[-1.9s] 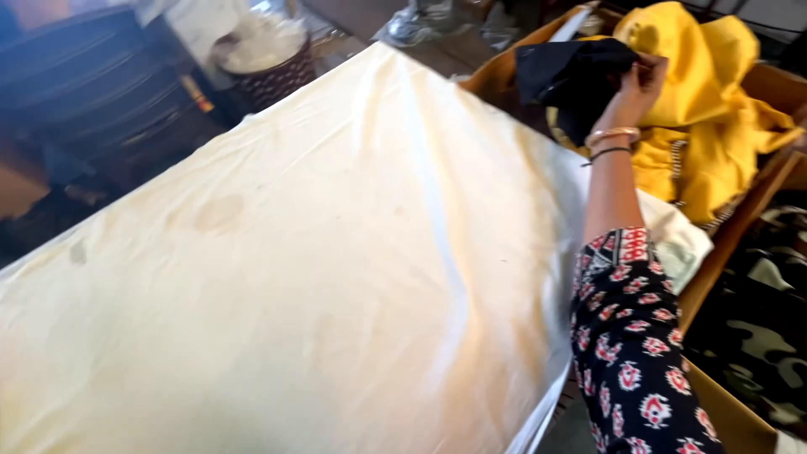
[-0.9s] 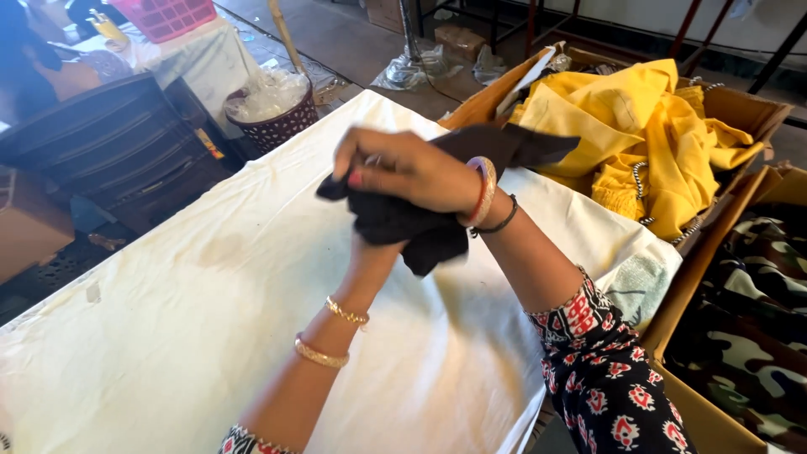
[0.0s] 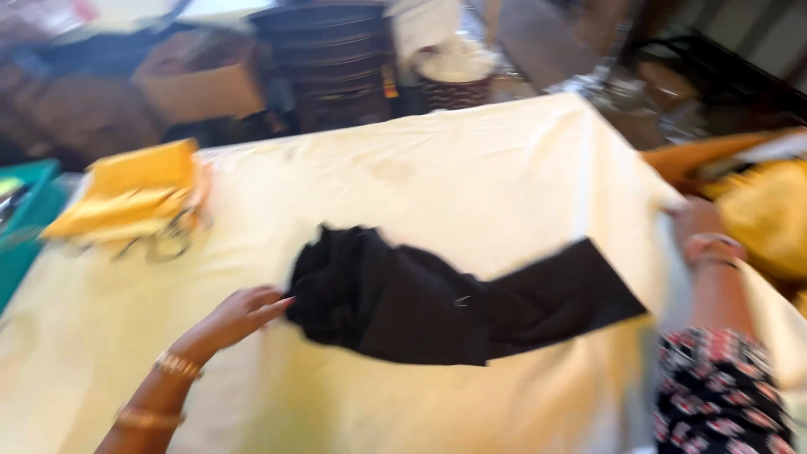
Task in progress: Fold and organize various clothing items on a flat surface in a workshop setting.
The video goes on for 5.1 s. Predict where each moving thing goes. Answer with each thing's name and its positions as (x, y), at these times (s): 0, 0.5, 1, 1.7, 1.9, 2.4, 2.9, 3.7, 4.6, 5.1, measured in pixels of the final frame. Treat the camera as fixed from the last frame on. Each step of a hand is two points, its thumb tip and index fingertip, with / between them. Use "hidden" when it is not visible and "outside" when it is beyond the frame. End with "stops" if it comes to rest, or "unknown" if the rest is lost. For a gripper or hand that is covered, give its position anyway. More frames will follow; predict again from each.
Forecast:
black-and-white striped drawstring: (168, 240) (197, 225) (206, 228) (198, 227) (191, 223) (187, 245) (197, 248) (203, 244) (194, 241) (198, 247)
left hand: (285, 304)/(284, 309) (181, 247)/(167, 247) (177, 237)/(173, 233) (158, 225)/(157, 225) (126, 221)/(126, 218) (166, 222)/(172, 222) (175, 222)/(171, 220) (171, 219)/(172, 219) (152, 231)/(151, 213) (159, 228)/(164, 223)
right hand: (649, 207)/(660, 208) (617, 187)/(627, 187) (256, 200)/(259, 195) (201, 219)/(206, 225) (208, 199)/(210, 207) (160, 195)/(154, 201) (175, 216)/(163, 208) (181, 227)/(180, 226) (185, 226)/(182, 221) (175, 234)/(175, 227)

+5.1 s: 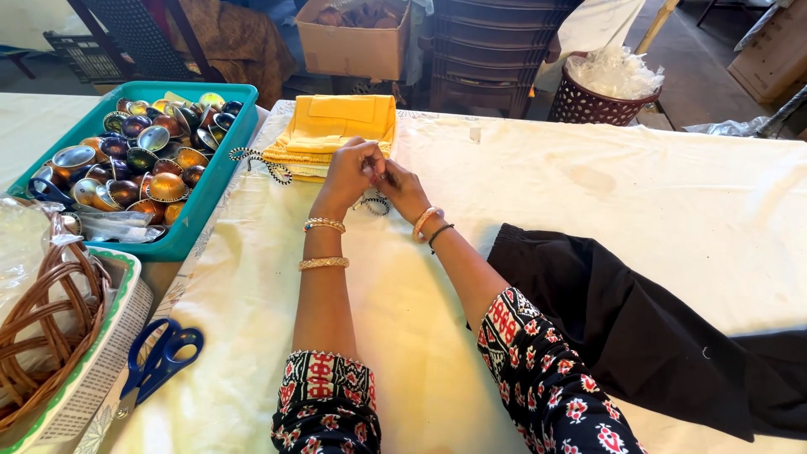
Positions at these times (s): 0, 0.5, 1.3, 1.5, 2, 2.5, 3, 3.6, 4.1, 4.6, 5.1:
black-and-white striped drawstring: (375, 198) (382, 180) (378, 174) (379, 175) (381, 170) (381, 173) (390, 170) (384, 169) (378, 186) stops
left hand: (367, 170)/(378, 167) (377, 183)/(378, 171) (371, 181)/(375, 167) (373, 181)/(375, 168) (375, 180)/(372, 170) (373, 177)/(371, 170) (371, 172)/(366, 169) (347, 158)/(340, 164) (342, 141)/(342, 162) (363, 157)/(356, 144) (388, 170)/(387, 158)
right hand: (374, 181)/(376, 173) (386, 167)/(392, 160) (381, 180)/(382, 167) (382, 180)/(382, 167) (387, 175)/(386, 164) (382, 177)/(382, 178) (412, 167)/(409, 158) (418, 170)/(414, 167) (409, 167)/(411, 187) (406, 159)/(410, 179) (580, 250)/(578, 228)

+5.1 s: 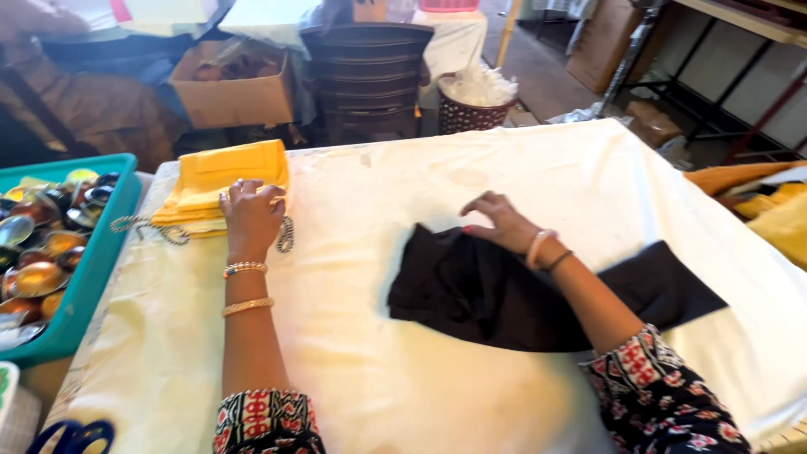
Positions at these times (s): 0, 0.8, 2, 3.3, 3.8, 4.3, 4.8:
black trousers: (530, 303) (550, 268) (534, 269) (469, 257) (457, 260) (467, 254) (466, 255)
left hand: (287, 203)/(284, 193) (419, 313)/(428, 276) (404, 306)/(388, 292) (293, 219)/(287, 210) (340, 261)/(313, 238) (340, 271)/(330, 233) (339, 275)/(328, 231)
right hand: (465, 235)/(461, 218) (601, 216)/(600, 192) (746, 237)/(745, 237) (626, 160)/(630, 154) (555, 212)/(574, 196) (588, 206)/(601, 194) (571, 318)/(553, 273)

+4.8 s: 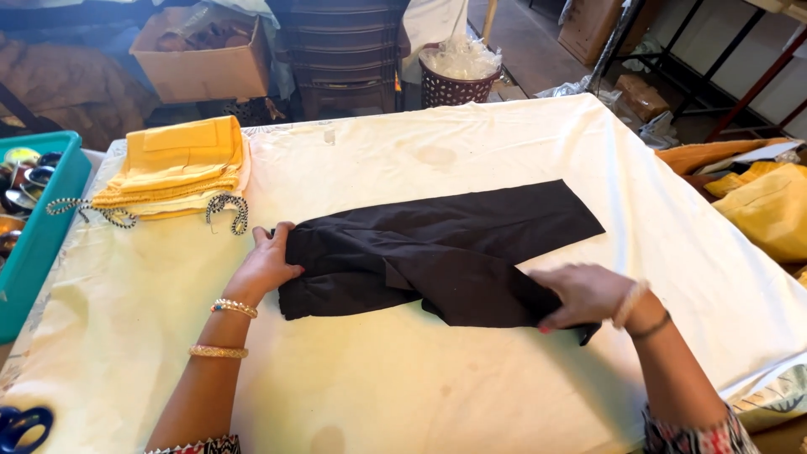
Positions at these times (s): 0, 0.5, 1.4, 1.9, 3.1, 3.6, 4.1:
black trousers: (429, 256) (445, 239) (435, 246) stops
left hand: (301, 271)/(290, 224) (290, 272)/(289, 226) (286, 228)/(283, 232) (337, 249)/(335, 229) (359, 249)/(345, 217) (316, 241)/(295, 213) (428, 253)/(430, 221)
right hand: (540, 324)/(525, 274) (606, 159)/(606, 159) (590, 169)/(587, 177) (571, 184)/(575, 174) (514, 207)/(523, 187) (512, 210)/(512, 187) (537, 198)/(545, 179)

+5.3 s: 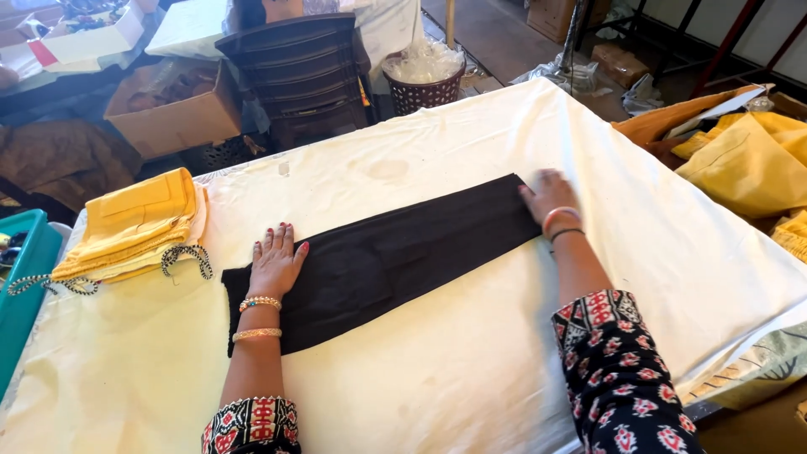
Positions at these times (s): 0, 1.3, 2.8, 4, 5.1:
left hand: (305, 246)/(287, 224) (265, 262)/(260, 251) (271, 255)/(265, 246) (272, 256)/(263, 250) (327, 255)/(304, 229)
right hand: (513, 190)/(532, 170) (525, 175)/(527, 166) (337, 226)/(340, 222) (290, 350)/(286, 340) (491, 190)/(506, 162)

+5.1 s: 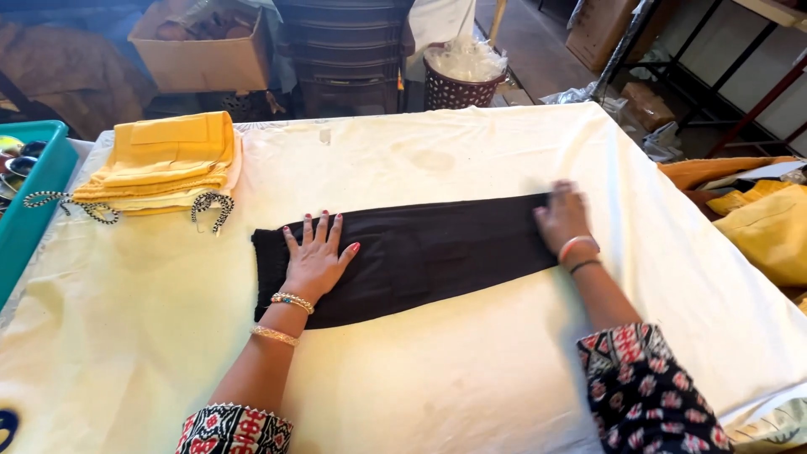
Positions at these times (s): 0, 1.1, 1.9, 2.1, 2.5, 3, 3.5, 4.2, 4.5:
black trousers: (416, 256) (419, 194) (439, 278) (432, 271) (441, 266) (435, 269) (435, 269) (434, 270) (442, 264)
left hand: (357, 247)/(336, 214) (253, 244)/(258, 234) (349, 318)/(329, 309) (408, 331)/(411, 292) (414, 341)/(419, 295) (401, 307)/(390, 262) (370, 291)/(349, 249) (322, 248)/(316, 237) (324, 248)/(315, 238)
right hand: (531, 212)/(551, 187) (601, 192)/(601, 185) (624, 242)/(617, 249) (592, 211)/(591, 206) (577, 204)/(588, 175) (511, 227)/(499, 212) (571, 213)/(590, 194) (562, 207)/(566, 192) (587, 200)/(591, 195)

